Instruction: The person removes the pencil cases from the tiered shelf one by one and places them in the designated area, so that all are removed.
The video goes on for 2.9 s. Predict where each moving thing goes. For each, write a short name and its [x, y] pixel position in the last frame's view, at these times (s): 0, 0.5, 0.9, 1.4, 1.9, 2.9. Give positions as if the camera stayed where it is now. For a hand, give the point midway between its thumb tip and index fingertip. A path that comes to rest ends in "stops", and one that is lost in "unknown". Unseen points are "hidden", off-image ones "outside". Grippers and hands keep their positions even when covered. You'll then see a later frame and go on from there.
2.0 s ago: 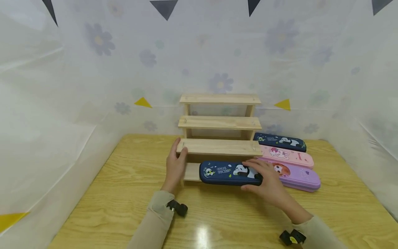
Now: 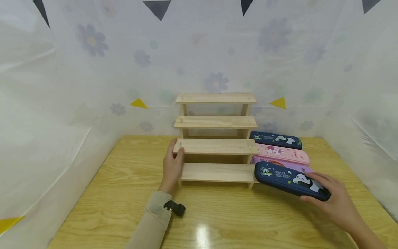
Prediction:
navy blue panda pencil case: [292, 181] [303, 186] [299, 191] [292, 191] stops
right hand: [305, 185] [315, 190] [311, 194] [305, 194] [303, 194] [293, 173]

